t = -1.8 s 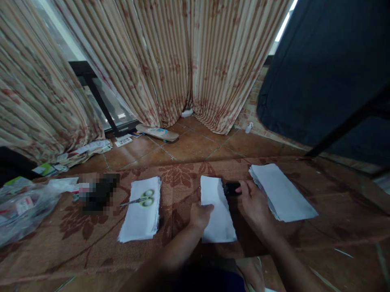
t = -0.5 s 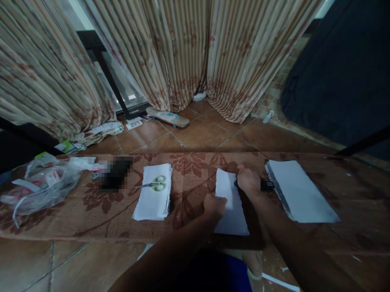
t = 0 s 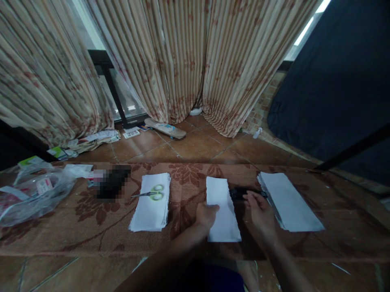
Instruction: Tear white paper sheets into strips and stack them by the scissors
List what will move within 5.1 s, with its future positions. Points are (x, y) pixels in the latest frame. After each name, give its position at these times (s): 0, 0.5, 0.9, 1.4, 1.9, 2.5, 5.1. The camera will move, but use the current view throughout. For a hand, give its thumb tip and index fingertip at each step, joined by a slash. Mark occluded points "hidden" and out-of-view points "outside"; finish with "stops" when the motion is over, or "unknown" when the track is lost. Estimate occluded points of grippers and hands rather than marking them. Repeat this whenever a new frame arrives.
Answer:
bundle of white paper strips: (222, 210) (216, 191) (220, 188) (225, 193) (224, 192) (221, 190) hidden
left hand: (218, 208)/(220, 208) (221, 205)/(220, 202) (221, 208)/(222, 206) (223, 211)/(224, 211) (222, 212)/(223, 211) (221, 211)/(223, 209) (140, 225)/(146, 228)
right hand: (250, 195)/(247, 193) (228, 203)/(223, 205) (245, 194)/(242, 195) (236, 175)/(234, 177) (236, 177)/(233, 180) (257, 173)/(251, 174) (171, 245)/(161, 246)

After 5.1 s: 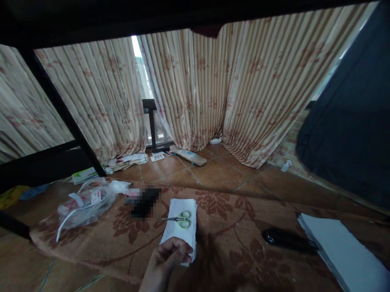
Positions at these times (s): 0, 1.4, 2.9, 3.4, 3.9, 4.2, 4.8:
left hand: (187, 245)/(187, 251) (172, 246)/(168, 232) (167, 246)/(169, 232) (167, 245)/(171, 234) (167, 244)/(170, 233) (166, 244)/(168, 233) (170, 249)/(166, 231)
right hand: (216, 275)/(206, 274) (193, 246)/(191, 232) (189, 250)/(186, 257) (192, 246)/(190, 255) (192, 244)/(192, 250) (190, 240)/(194, 245) (194, 231)/(189, 235)

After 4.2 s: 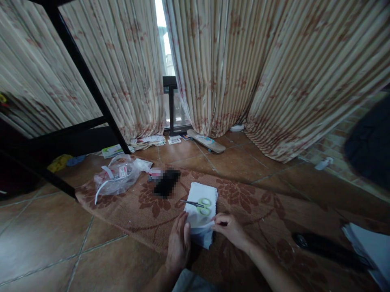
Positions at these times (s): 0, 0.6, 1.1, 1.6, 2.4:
white paper strip: (200, 209) (202, 207) (244, 228) (254, 235) (259, 235)
left hand: (187, 225)/(189, 214) (190, 229)/(187, 212) (185, 228)/(187, 212) (200, 231)/(202, 215) (255, 270)/(258, 257)
right hand: (211, 226)/(215, 231) (217, 219)/(212, 221) (269, 258)/(257, 250) (275, 273)/(261, 262) (288, 266)/(269, 256)

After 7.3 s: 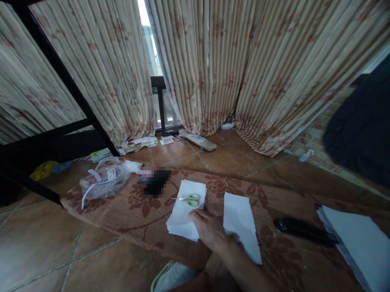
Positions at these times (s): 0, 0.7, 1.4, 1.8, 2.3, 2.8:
white paper strip: (187, 209) (233, 222) (240, 222) stops
right hand: (197, 221)/(188, 222) (256, 257)/(240, 241) (261, 259)/(244, 241) (261, 258)/(245, 241) (259, 258)/(244, 240) (263, 257)/(245, 241)

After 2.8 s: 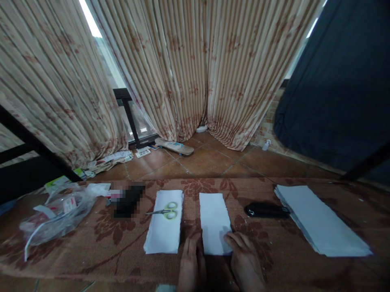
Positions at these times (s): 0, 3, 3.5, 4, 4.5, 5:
white paper strip: (165, 221) (162, 223) (164, 214) (209, 223) (215, 222) (216, 223)
left hand: (195, 251)/(200, 233) (211, 230)/(205, 220) unknown
right hand: (239, 249)/(223, 239) (170, 237)/(168, 248) (172, 219)/(169, 225) (233, 249)/(221, 243) stops

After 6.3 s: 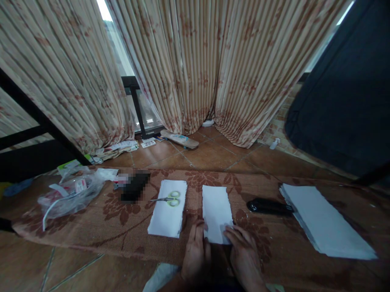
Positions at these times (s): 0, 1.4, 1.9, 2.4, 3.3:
white paper strip: (168, 208) (168, 210) (163, 203) (208, 208) (217, 214)
right hand: (236, 244)/(222, 234) (185, 233)/(183, 234) (171, 215)/(166, 218) (227, 237)/(218, 231) (236, 242)/(224, 237)

